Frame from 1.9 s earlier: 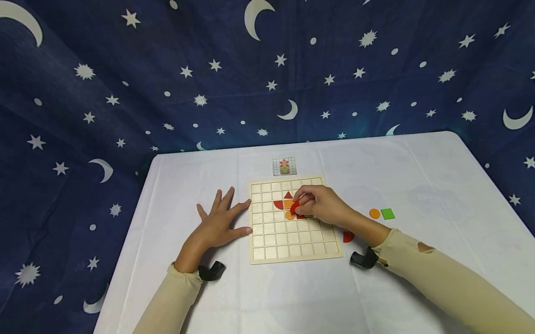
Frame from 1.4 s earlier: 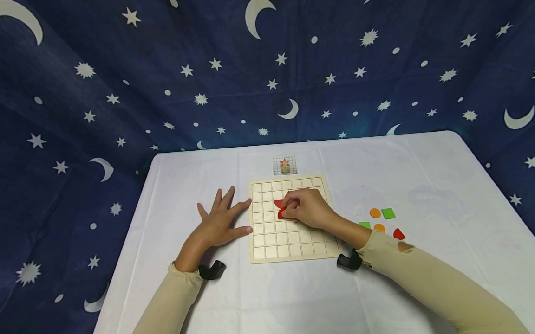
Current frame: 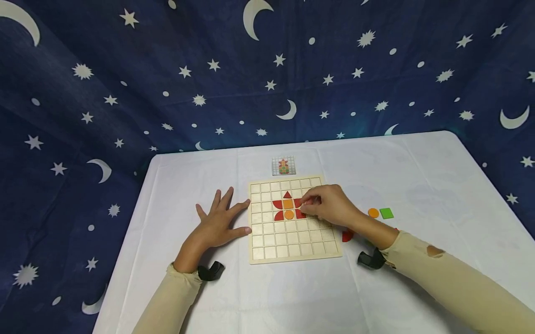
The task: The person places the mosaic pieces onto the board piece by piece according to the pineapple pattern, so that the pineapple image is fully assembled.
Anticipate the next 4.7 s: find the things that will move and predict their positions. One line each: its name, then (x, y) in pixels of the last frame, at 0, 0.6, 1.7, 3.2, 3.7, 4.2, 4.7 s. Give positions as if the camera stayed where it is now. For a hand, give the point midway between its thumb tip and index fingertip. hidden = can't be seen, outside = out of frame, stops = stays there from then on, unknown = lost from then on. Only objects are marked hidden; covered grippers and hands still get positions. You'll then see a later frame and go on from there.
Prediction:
green square piece: (386, 212) (386, 212) (386, 212) (294, 224) (290, 226) stops
right hand: (303, 209) (369, 209) (388, 213) (297, 223) stops

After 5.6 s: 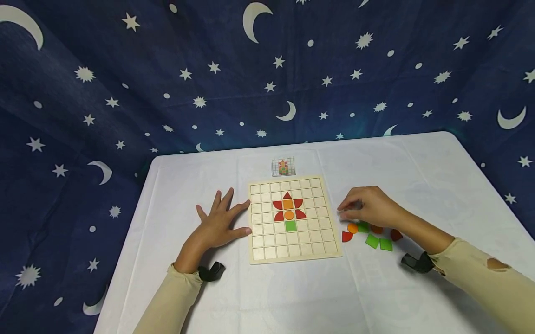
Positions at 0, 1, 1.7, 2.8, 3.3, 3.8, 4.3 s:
orange circle piece: (352, 228) (349, 221) (322, 217) (301, 225) stops
right hand: (342, 216) (350, 224) (324, 218) (305, 225) stops

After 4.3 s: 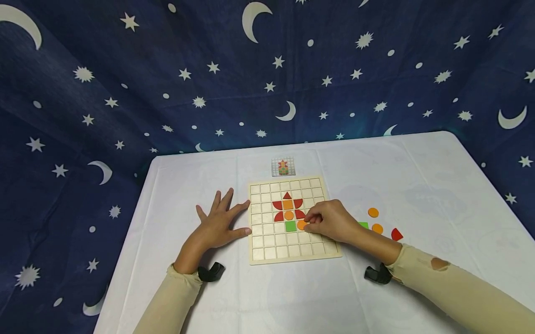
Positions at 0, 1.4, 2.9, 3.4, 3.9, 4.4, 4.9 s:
orange circle piece: (373, 212) (373, 212) (280, 227) stops
right hand: (307, 228) (374, 216) (280, 230) (278, 232) (279, 229) (281, 223) (323, 211)

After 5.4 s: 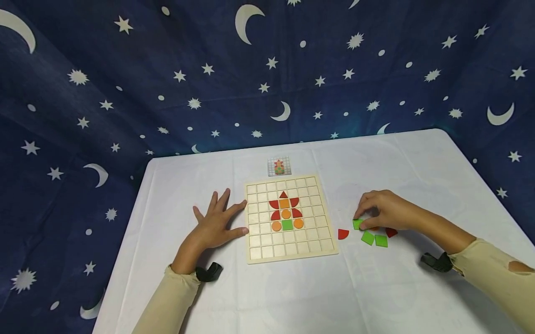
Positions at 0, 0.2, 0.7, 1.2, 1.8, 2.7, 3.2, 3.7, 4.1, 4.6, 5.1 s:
orange circle piece: (372, 225) (372, 225) (368, 221) (346, 211) (297, 229) (288, 237) stops
green square piece: (358, 225) (358, 225) (358, 225) (358, 225) (358, 225) (358, 225) (358, 225) (358, 225) (354, 223) (331, 223) (305, 233)
right hand: (361, 226) (370, 227) (371, 224) (349, 213) (301, 230) (292, 240) (307, 228) (346, 223) (353, 231) (333, 224) (307, 234)

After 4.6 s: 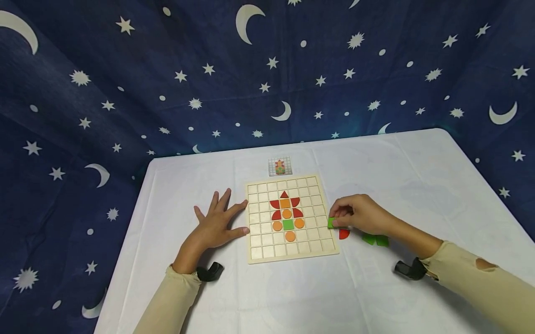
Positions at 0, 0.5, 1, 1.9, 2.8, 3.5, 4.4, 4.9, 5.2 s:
green square piece: (332, 223) (306, 232) (301, 235) stops
green square piece: (369, 238) (369, 238) (369, 238) (369, 238) (365, 230) (318, 232) (278, 238) stops
right hand: (334, 224) (308, 234) (303, 236) (335, 225) (366, 235) (320, 232) (280, 237) stops

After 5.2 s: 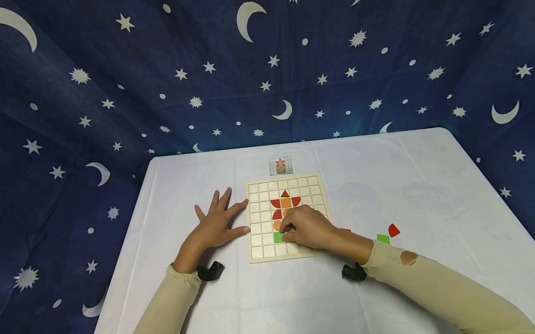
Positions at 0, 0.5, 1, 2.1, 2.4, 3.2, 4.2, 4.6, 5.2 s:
green square piece: (383, 238) (383, 238) (383, 238) (359, 225) (328, 235) (293, 248) stops
right hand: (285, 238) (316, 224) (379, 232) (363, 231) (333, 240) (297, 253) (295, 251) (299, 249) (345, 237)

